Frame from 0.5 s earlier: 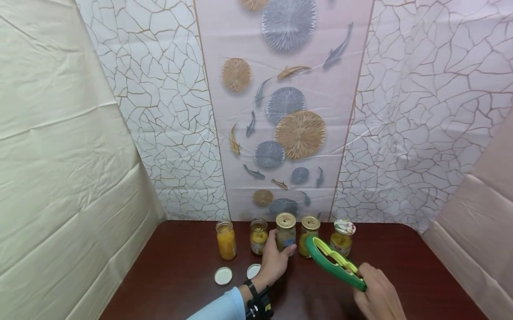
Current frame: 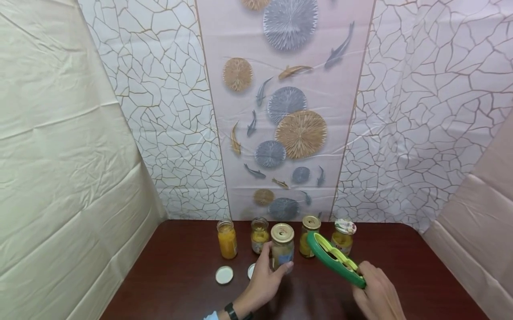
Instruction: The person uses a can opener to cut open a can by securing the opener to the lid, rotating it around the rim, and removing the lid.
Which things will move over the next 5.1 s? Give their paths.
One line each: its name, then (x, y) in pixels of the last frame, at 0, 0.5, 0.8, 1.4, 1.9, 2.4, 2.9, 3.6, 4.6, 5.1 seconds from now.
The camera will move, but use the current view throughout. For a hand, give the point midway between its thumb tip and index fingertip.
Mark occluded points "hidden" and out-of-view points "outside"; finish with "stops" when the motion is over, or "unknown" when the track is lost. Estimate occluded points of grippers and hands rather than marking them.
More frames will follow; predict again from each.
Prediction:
green and yellow jar opener: (337, 260) (311, 245) (297, 242) (296, 248) (296, 250) (296, 253) (300, 261) (303, 274) (327, 256) (333, 259)
glass jar with blue label: (283, 253) (292, 266) (293, 268) (291, 272) (291, 275) (289, 278) (294, 283) (295, 296) (278, 285) (270, 279)
gold metal jar lid: (282, 233) (299, 243) (300, 243) (300, 247) (299, 250) (300, 254) (304, 261) (307, 271) (330, 257) (336, 260)
left hand: (291, 248) (300, 264) (301, 259) (301, 262) (299, 265) (298, 270) (302, 278) (305, 289) (284, 286) (277, 277)
right hand: (364, 279) (339, 255) (327, 248) (330, 251) (328, 256) (332, 255) (332, 261) (332, 266) (356, 264) (363, 267)

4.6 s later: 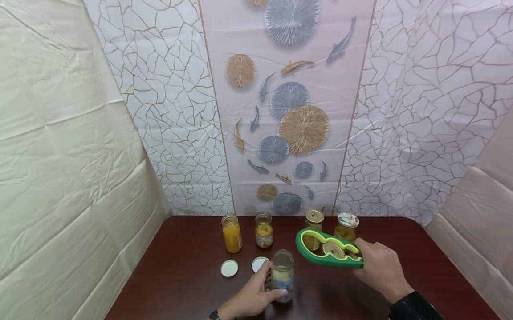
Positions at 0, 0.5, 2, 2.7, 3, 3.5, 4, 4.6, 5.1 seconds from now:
green and yellow jar opener: (330, 249) (336, 252) (340, 257) (340, 261) (338, 262) (338, 263) stops
glass jar with blue label: (282, 277) (275, 271) (288, 242) (287, 240) (287, 237) (288, 234) stops
gold metal jar lid: (333, 250) (339, 253) (343, 258) (343, 262) (341, 263) (341, 264) stops
left hand: (288, 278) (281, 270) (294, 240) (296, 239) (296, 237) (292, 230) (292, 230) (292, 234) (290, 235)
right hand: (358, 256) (366, 260) (369, 264) (369, 268) (368, 269) (368, 272) stops

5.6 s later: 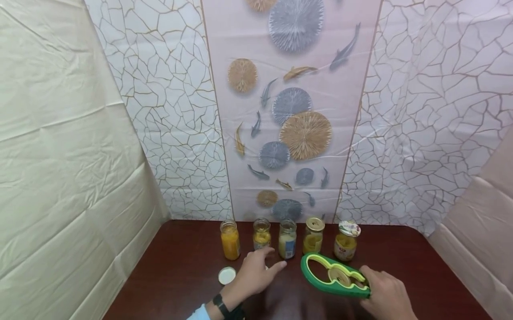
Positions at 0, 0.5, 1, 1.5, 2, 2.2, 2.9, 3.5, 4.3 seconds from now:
green and yellow jar opener: (336, 276) (329, 282) (322, 282) (307, 283) (306, 283) (305, 283) (320, 275) (325, 270) (328, 272)
gold metal jar lid: (339, 276) (333, 282) (325, 282) (312, 284) (311, 283) (311, 283) (295, 295) (291, 286) (293, 302)
left hand: (287, 255) (281, 266) (290, 275) (313, 277) (314, 273) (314, 271) (306, 279) (304, 282) (302, 307)
right hand: (365, 284) (359, 288) (351, 287) (335, 288) (332, 287) (332, 287) (344, 280) (347, 272) (349, 272)

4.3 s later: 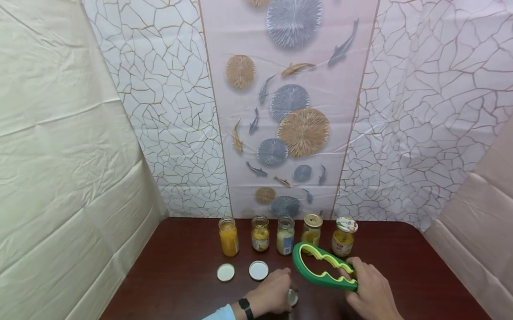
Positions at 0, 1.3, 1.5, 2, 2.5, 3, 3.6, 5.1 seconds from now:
green and yellow jar opener: (325, 268) (329, 262) (327, 262) (328, 265) (328, 269) (332, 267) (339, 258) (346, 253)
gold metal jar lid: (292, 298) (292, 284) (291, 278) (288, 270) (288, 270) (289, 269) (280, 267) (280, 267)
left hand: (300, 302) (298, 286) (298, 280) (295, 272) (295, 271) (292, 270) (287, 284) (315, 231)
right hand: (347, 268) (351, 265) (351, 269) (352, 278) (353, 282) (355, 281) (364, 275) (373, 276)

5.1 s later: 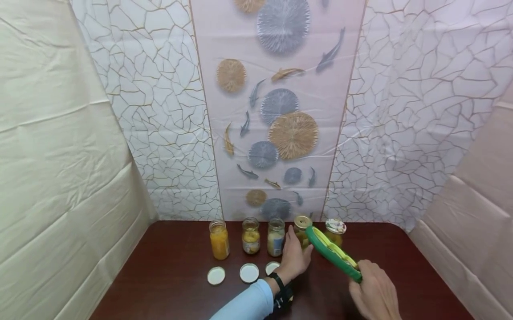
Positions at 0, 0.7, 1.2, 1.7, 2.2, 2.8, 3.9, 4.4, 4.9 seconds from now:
green and yellow jar opener: (334, 253) (334, 254) (322, 247) (309, 247) (305, 250) (309, 256) (307, 275) (310, 271) (324, 275)
glass jar of yellow-green pickles: (301, 238) (302, 239) (301, 259) (298, 267) (297, 270) (298, 276) (297, 296) (295, 285) (302, 253)
gold metal jar lid: (303, 222) (303, 224) (308, 243) (308, 248) (307, 251) (310, 258) (311, 273) (314, 269) (327, 274)
left hand: (305, 232) (308, 232) (311, 252) (310, 256) (309, 258) (311, 264) (307, 278) (304, 270) (309, 246)
right hand: (360, 275) (363, 276) (355, 262) (344, 259) (341, 259) (341, 259) (335, 262) (337, 260) (352, 268)

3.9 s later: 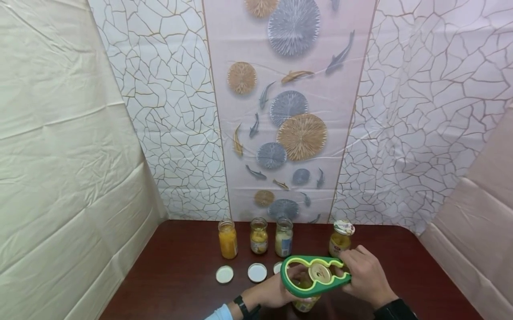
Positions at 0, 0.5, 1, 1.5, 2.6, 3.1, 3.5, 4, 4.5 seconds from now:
green and yellow jar opener: (316, 275) (318, 271) (332, 275) (334, 276) (332, 281) (334, 284) (331, 281) (326, 285) (322, 286)
glass jar of yellow-green pickles: (306, 295) (304, 285) (310, 253) (314, 247) (311, 240) stops
gold metal jar lid: (320, 273) (322, 269) (336, 275) (338, 276) (335, 281) (337, 283) (334, 281) (328, 285) (325, 285)
left hand: (316, 278) (312, 270) (317, 247) (317, 241) (316, 235) (312, 238) (317, 264) (313, 278) (324, 273)
right hand: (343, 263) (345, 261) (361, 269) (367, 279) (359, 276) (361, 278) (358, 276) (354, 280) (350, 282)

